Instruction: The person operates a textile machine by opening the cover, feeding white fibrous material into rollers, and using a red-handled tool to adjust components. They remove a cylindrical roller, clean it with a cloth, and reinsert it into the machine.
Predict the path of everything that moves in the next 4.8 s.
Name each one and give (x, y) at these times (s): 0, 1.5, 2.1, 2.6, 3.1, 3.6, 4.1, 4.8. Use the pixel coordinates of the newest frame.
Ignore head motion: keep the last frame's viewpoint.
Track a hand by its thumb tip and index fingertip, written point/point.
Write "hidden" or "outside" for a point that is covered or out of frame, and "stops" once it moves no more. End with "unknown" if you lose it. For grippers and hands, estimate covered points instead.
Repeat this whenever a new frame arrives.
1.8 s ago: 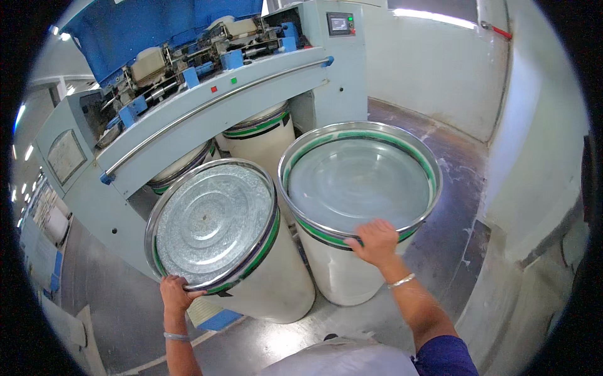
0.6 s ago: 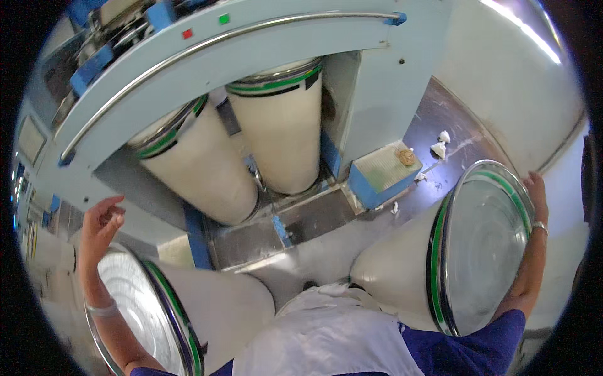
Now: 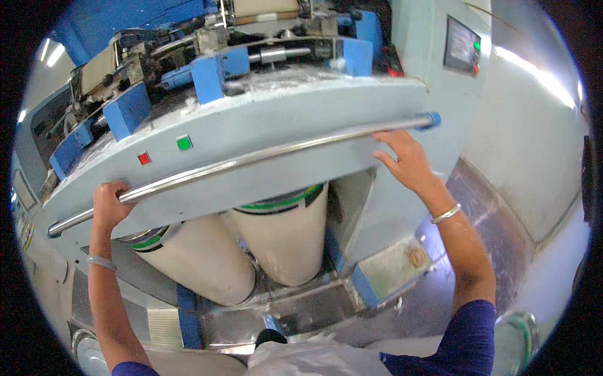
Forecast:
beige hinged clearer belt cover: (264, 9) (264, 9) (264, 9) (264, 9) (264, 9) (272, 6) outside outside
left hand: (133, 199)/(123, 197) (135, 226)/(132, 226) (139, 217)/(133, 209) (145, 208)/(142, 204) (130, 170)/(122, 170) outside outside outside
right hand: (382, 153)/(383, 139) (376, 137)/(384, 144) unknown

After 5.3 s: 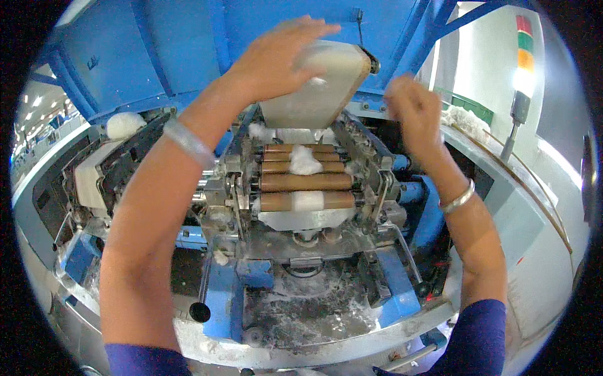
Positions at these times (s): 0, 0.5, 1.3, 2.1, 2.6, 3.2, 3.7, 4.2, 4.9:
white cotton tuft: (304, 161) (310, 160) hidden (388, 364) stops
red and black handled cleaning rod: (433, 279) (433, 279) hidden (434, 274) (462, 289) (489, 106) (471, 113) (401, 318) (258, 320)
metal lever with black ball knob: (200, 311) (200, 311) (200, 311) (200, 311) (212, 293) (213, 300) (214, 298) (204, 302) (197, 302)
left hand: (319, 67)/(326, 29) (268, 139)/(261, 125) (262, 132)/(271, 130) (309, 144)/(306, 132) (253, 319)/(259, 287) (246, 305)/(245, 296) (245, 300)/(242, 293) (234, 294)/(232, 297) (175, 278)/(202, 305)
right hand: (380, 89)/(378, 95) (306, 152)/(297, 146) (262, 174)/(266, 172) (432, 282)/(441, 271) (458, 299)/(455, 277) (484, 119)/(480, 101) (465, 124)/(468, 108) (408, 309)/(376, 319) (256, 314)/(238, 319)

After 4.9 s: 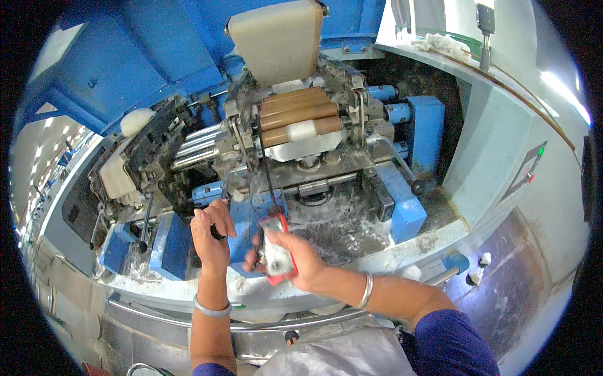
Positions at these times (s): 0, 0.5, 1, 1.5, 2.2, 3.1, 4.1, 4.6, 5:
red and black handled cleaning rod: (276, 247) (292, 296) (310, 279) (289, 281) (285, 291) (395, 201) (398, 277) (405, 275) (452, 194)
right hand: (270, 233)/(256, 243) (281, 287)/(272, 290) (295, 277)/(282, 270) (278, 274)/(272, 281) (275, 277)/(266, 285) (391, 170)/(372, 194) (384, 277)/(377, 281) (392, 281)/(387, 284) (452, 183)/(443, 180)

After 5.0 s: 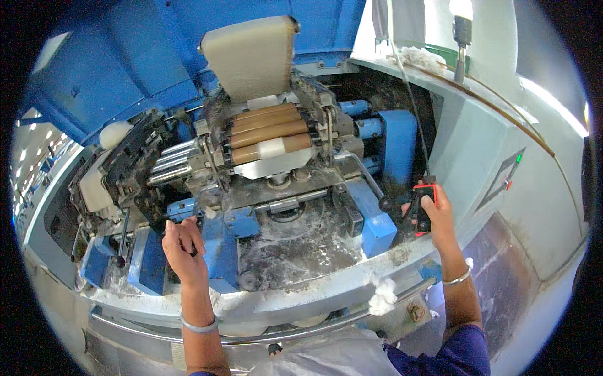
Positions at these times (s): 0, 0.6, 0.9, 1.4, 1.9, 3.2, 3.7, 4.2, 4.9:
red and black handled cleaning rod: (423, 208) hidden hidden hidden (405, 205) stops
metal lever with black ball knob: (189, 247) (170, 210) (175, 106) (173, 108) (205, 256) stops
metal lever with black ball knob: (386, 204) (385, 206) (386, 201) (378, 217) stops
hinged metal roller pressure arm: (208, 130) (208, 130) (208, 130) (208, 130) (208, 130) (204, 75) (200, 73) (202, 80) (202, 80)
hinged metal roller pressure arm: (317, 98) (317, 98) (317, 98) (317, 98) (317, 98) (307, 77) (307, 49) (306, 61) (306, 61)
left hand: (167, 222)/(185, 249) (154, 171)/(168, 197) (181, 85)/(184, 107) (178, 91)/(183, 104) (170, 202)/(194, 185) (182, 33)/(178, 22) (178, 48)/(174, 44) (217, 158)/(230, 158) (230, 164)/(248, 160)
right hand: (423, 197)/(414, 194) (372, 222)/(371, 210) (377, 201)/(376, 198) (275, 123)/(270, 113) (306, 231)/(297, 218) (330, 47)/(323, 37) (317, 7)/(313, 10) (303, 102)/(310, 97) (308, 189)/(308, 172)

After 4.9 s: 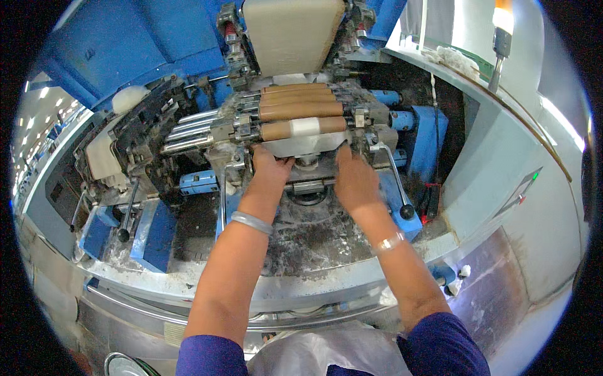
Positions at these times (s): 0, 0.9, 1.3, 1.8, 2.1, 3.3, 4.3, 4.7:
grey metal guide plate: (303, 146) (303, 152) (324, 252) (346, 232) stops
brown roller wrapped with white fibre: (304, 127) (304, 127) (304, 127) (304, 128) (280, 137) (331, 207) (302, 201) (300, 216)
left hand: (253, 139)/(271, 136) (261, 134)/(276, 130) (261, 144)/(260, 136) (296, 140)/(293, 120) (278, 153)/(265, 133) (341, 226)/(326, 207) (332, 200)/(327, 194) (324, 233)/(314, 220)
right hand: (337, 174)/(339, 156) (325, 152)/(334, 140) (341, 244)/(352, 238) (366, 307)/(380, 299) (382, 299)/(393, 292) (306, 246)/(319, 196) (285, 251)/(274, 227) (294, 257)/(275, 210)

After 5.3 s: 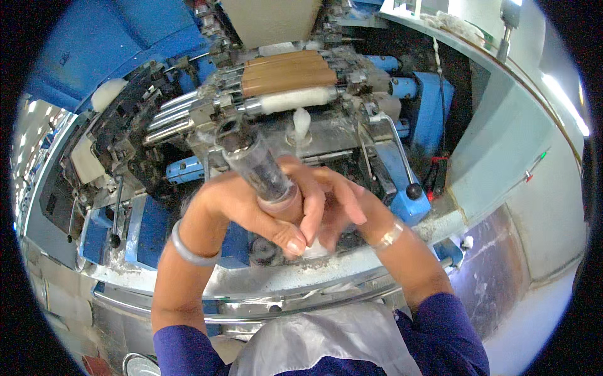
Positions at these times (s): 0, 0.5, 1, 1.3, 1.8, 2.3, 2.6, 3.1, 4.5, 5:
brown roller wrapped with white fibre: (294, 214) (299, 202) (294, 190) (291, 223) (281, 201) (283, 213) (280, 219) (316, 221) (326, 201) (334, 185)
left hand: (310, 251)/(300, 227) (333, 220)/(314, 204) (321, 191)/(303, 185) (314, 264)/(302, 243) (309, 197)/(293, 191) (305, 217)/(294, 207) (309, 218)/(294, 207) (327, 243)/(315, 215) (343, 211)/(343, 195) (375, 178)/(357, 172)
right hand: (301, 254)/(271, 218) (276, 242)/(279, 205) (273, 224)/(284, 201) (297, 245)/(277, 211) (267, 232)/(279, 205) (285, 257)/(271, 236) (274, 253)/(284, 226) (305, 273)/(307, 258) (328, 264)/(317, 222) (308, 207)/(309, 176)

